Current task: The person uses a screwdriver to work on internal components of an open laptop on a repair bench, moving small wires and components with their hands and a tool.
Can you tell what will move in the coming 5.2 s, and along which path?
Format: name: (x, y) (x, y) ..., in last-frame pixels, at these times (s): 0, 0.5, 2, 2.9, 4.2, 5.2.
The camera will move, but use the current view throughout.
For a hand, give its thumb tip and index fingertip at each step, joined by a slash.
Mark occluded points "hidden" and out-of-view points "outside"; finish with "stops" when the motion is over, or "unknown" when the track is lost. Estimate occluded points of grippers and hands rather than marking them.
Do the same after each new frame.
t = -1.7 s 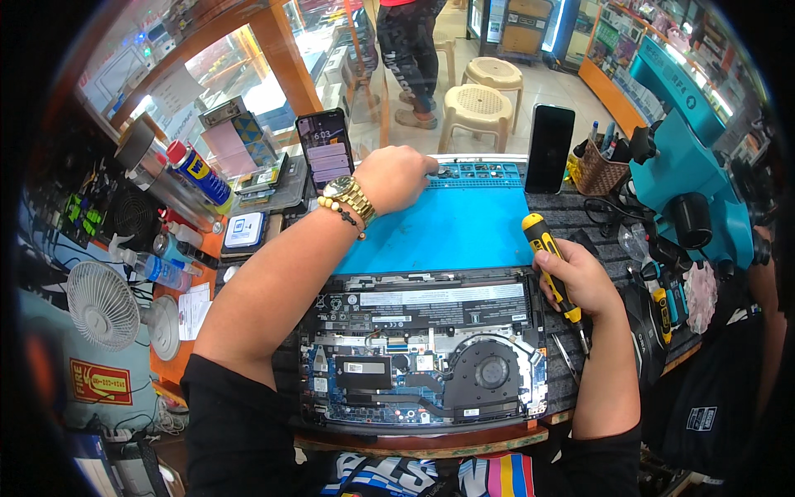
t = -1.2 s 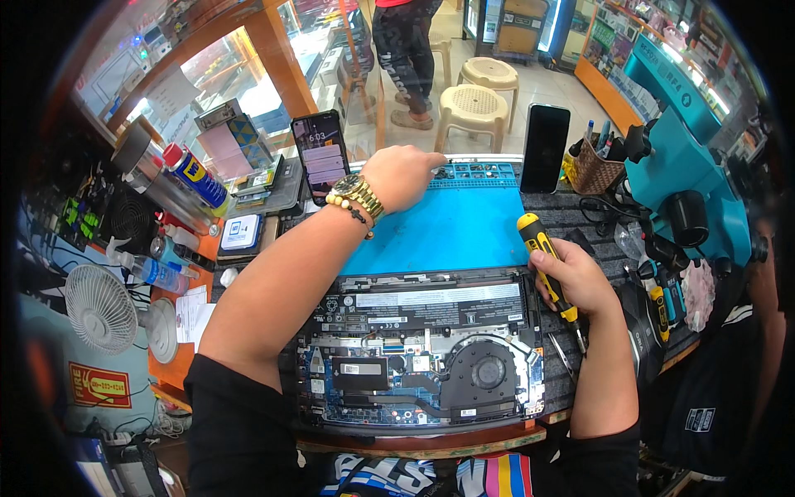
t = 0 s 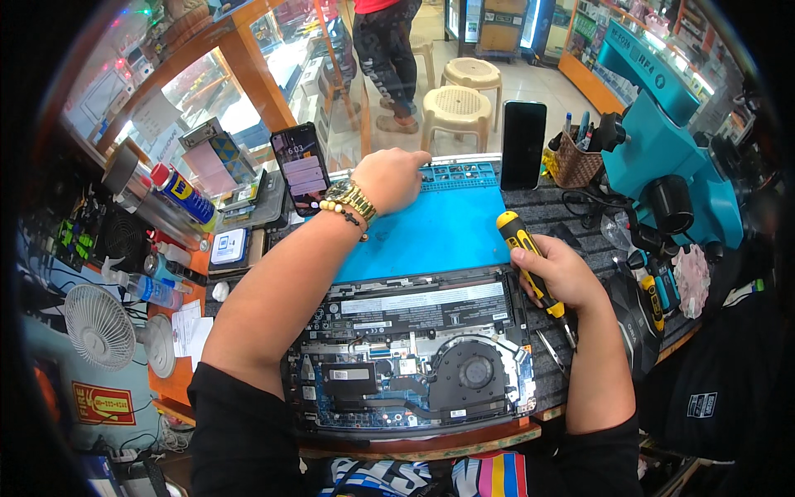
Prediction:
yellow and black electric screwdriver: (530, 263) (545, 246) (549, 253) (541, 272) stops
right hand: (510, 252)/(519, 267) (536, 218)/(529, 237) (529, 237)/(529, 247) (518, 259)/(532, 282) stops

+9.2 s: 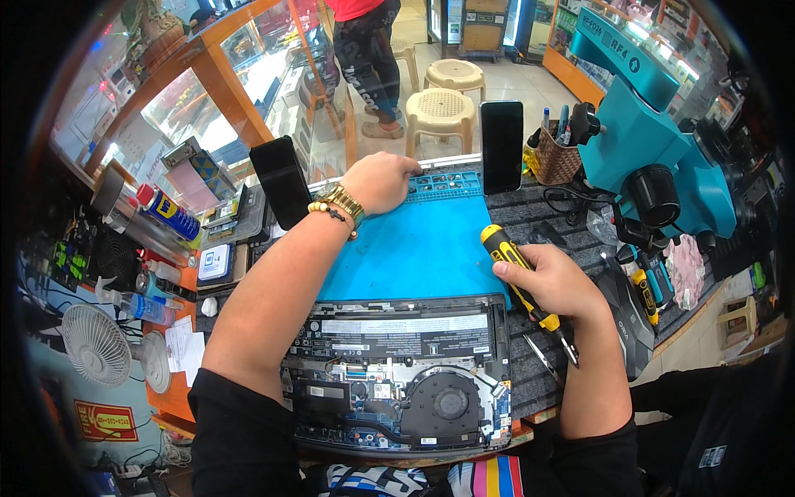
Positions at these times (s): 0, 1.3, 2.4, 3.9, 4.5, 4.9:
left hand: (405, 173)/(416, 174) (374, 182)/(378, 182) (401, 176)/(421, 171) (415, 167)/(412, 171) (412, 161)/(417, 158) (401, 188)/(402, 186)

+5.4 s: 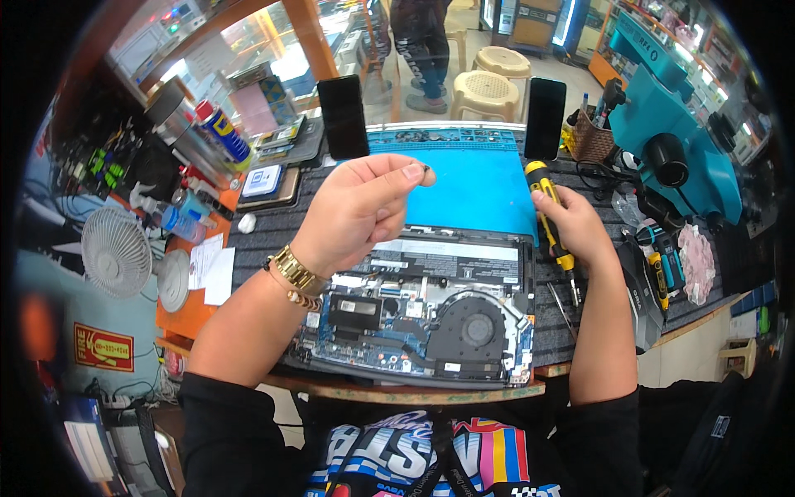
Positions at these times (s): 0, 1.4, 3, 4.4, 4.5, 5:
yellow and black electric screwdriver: (549, 216) (656, 427) (633, 362) (617, 345) stops
tiny laptop screw: (426, 168) (508, 388) hidden hidden hidden hidden
left hand: (414, 162)/(428, 184) (498, 388)/(505, 388) (493, 364)/(516, 359) stops
right hand: (534, 191)/(536, 206) (696, 457)/(690, 395) (622, 370)/(641, 319) (566, 342)/(603, 312) (567, 339)/(604, 311) (570, 343)/(597, 310)

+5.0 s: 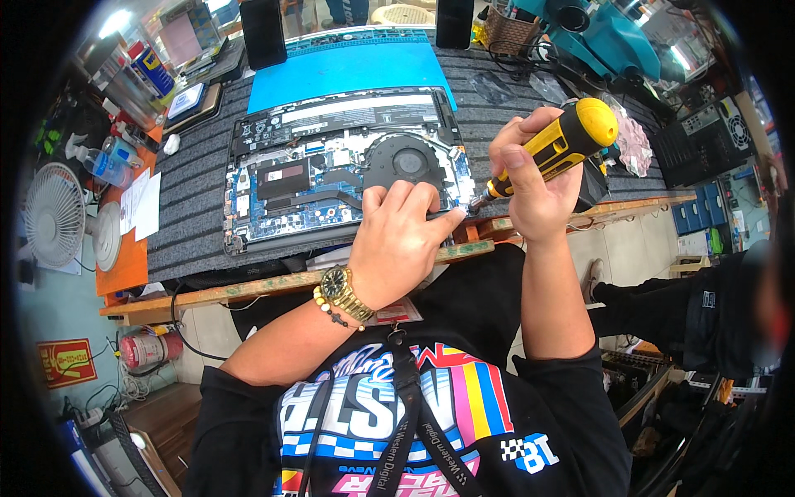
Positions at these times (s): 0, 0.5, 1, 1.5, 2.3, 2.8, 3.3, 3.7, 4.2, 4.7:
yellow and black electric screwdriver: (553, 148) (553, 148) (554, 150) (564, 146) (548, 146) (554, 147) (567, 147) (611, 170) (620, 179) (619, 166)
left hand: (431, 229)/(456, 215) (432, 229)/(456, 215) (432, 229)/(457, 215) (430, 229)/(457, 214) (431, 229)/(458, 214) (431, 227)/(443, 215) (432, 227)/(438, 221) (453, 224)/(459, 211) (463, 212)/(462, 209) (463, 176)/(456, 171)
right hand: (503, 148)/(522, 120) (504, 149)/(522, 122) (505, 150)/(523, 125) (524, 144)/(542, 115) (493, 150)/(522, 121) (504, 148)/(530, 117) (537, 147)/(549, 112) (647, 170)/(617, 131) (651, 184)/(624, 147) (661, 173)/(629, 128)

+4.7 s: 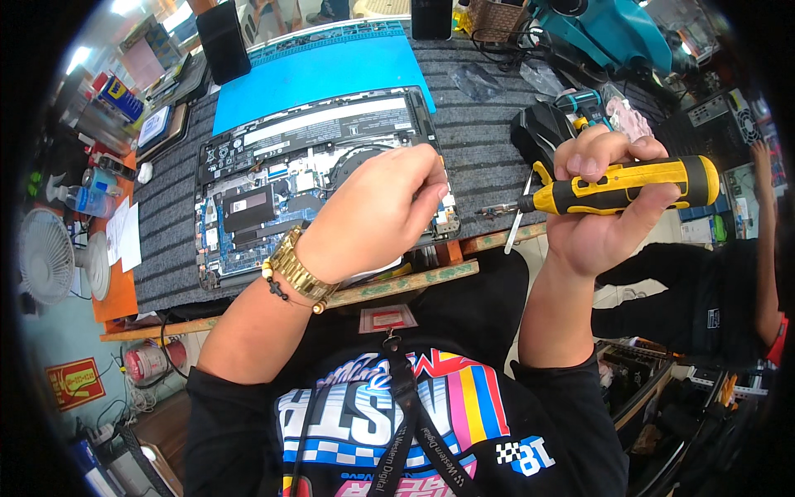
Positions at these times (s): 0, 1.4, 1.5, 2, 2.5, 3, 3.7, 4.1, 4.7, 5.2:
yellow and black electric screwdriver: (624, 188) (628, 191) (628, 194) (631, 185) (583, 191) (562, 186) (546, 187) stops
left hand: (439, 195)/(431, 190) (454, 201)/(457, 185) (455, 200)/(458, 186) (430, 204)/(429, 189) (432, 248)/(434, 225) stops
right hand: (675, 199)/(638, 139) (712, 242)/(668, 143) (711, 246)/(670, 144) (661, 200)/(633, 145) (576, 187)/(576, 145) (539, 190)/(550, 142) (495, 207)/(519, 148) (484, 185)/(522, 146) (490, 184)/(526, 137) (490, 187)/(526, 137)

